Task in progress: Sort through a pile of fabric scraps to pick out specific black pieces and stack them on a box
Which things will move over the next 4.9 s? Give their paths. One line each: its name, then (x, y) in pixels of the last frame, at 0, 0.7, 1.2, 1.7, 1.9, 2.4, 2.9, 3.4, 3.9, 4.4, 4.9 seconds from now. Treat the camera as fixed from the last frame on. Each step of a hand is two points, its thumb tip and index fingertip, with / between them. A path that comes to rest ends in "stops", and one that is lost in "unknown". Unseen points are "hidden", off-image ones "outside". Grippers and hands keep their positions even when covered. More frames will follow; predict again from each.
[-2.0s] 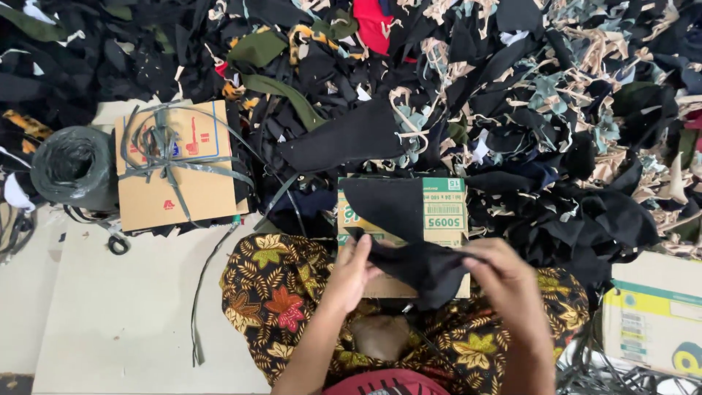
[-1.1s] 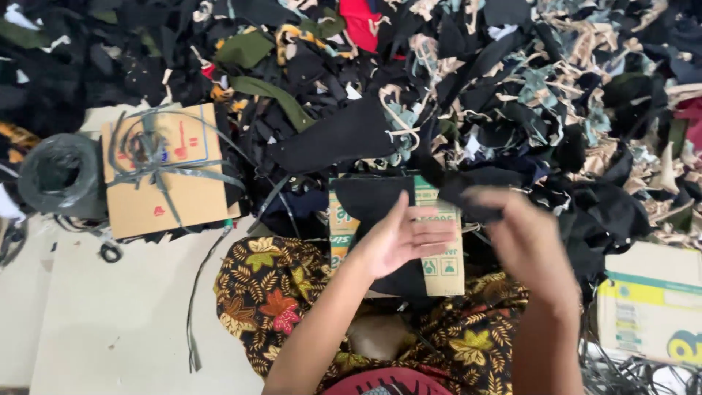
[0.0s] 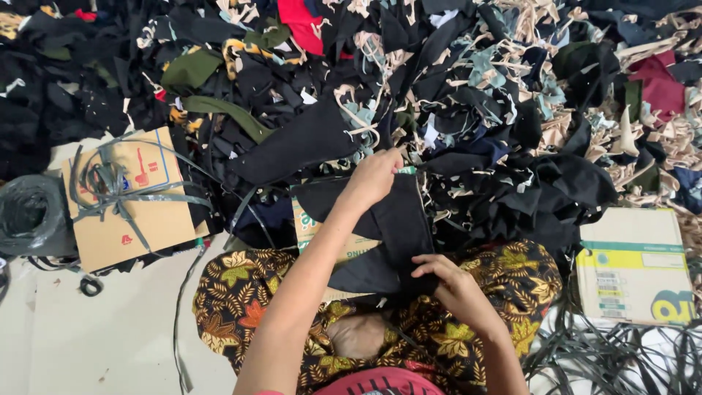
black triangular fabric piece: (407, 225) (406, 226) (406, 231) (380, 232) stops
black tapered fabric strip: (367, 273) (367, 273) (367, 273) (333, 263) (332, 258) (362, 246) (371, 218) (348, 229) (338, 262) (364, 269) (327, 245)
left hand: (383, 170)/(399, 168) (407, 168)/(415, 172) (397, 190)/(396, 181) (314, 300)/(310, 282) (305, 281)/(304, 276) (318, 204)/(326, 206) (353, 168)/(355, 168) (330, 175)/(333, 173) (283, 238)/(280, 235) (313, 325)/(312, 322) (322, 315)/(316, 318)
right hand: (446, 293)/(415, 278) (441, 297)/(409, 287) (440, 314)/(417, 293) (339, 295)/(346, 296) (335, 293)/(333, 292) (385, 298)/(388, 284) (367, 289)/(362, 265) (343, 297)/(345, 288) (377, 269)/(384, 253) (387, 219)/(380, 205) (285, 191)/(276, 181)

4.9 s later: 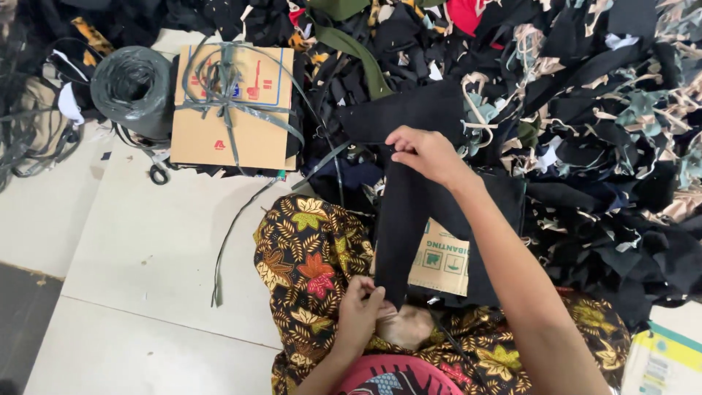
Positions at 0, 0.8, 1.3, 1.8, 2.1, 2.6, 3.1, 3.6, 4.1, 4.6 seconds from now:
wide black fabric panel: (404, 113) (404, 113) (404, 113) (407, 123) (410, 120) (414, 111) (390, 133) (408, 139) (357, 131) hidden
crumpled black fabric scrap: hidden hidden hidden hidden hidden (410, 57) (410, 57) (410, 57) (410, 57) (386, 93)
left hand: (382, 289)/(375, 290) (385, 288)/(389, 288) (381, 281)/(366, 263) (381, 202)/(373, 193) (419, 149)/(419, 148) (424, 109)/(433, 124) (426, 109)/(408, 127) (420, 119)/(376, 117) (361, 178)/(376, 152) (343, 87)/(365, 96)
right hand: (394, 158)/(390, 144) (398, 279)/(396, 277) (395, 288)/(390, 276) (450, 118)/(455, 101) (458, 100)/(464, 97) (477, 94)/(483, 85) (430, 129)/(430, 104) (429, 136)/(418, 102) (419, 74)/(407, 64) (369, 143)/(360, 125)

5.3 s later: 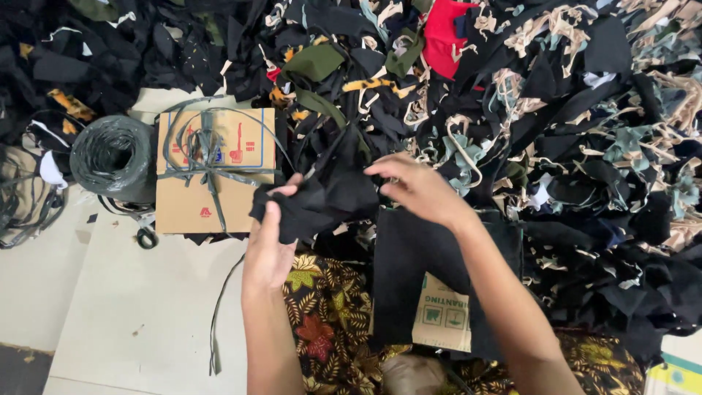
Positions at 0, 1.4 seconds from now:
crumpled black fabric scrap: (324, 197) (338, 174)
left hand: (272, 202)/(293, 190) (347, 173)/(337, 147)
right hand: (384, 187)/(364, 172) (359, 138)/(366, 144)

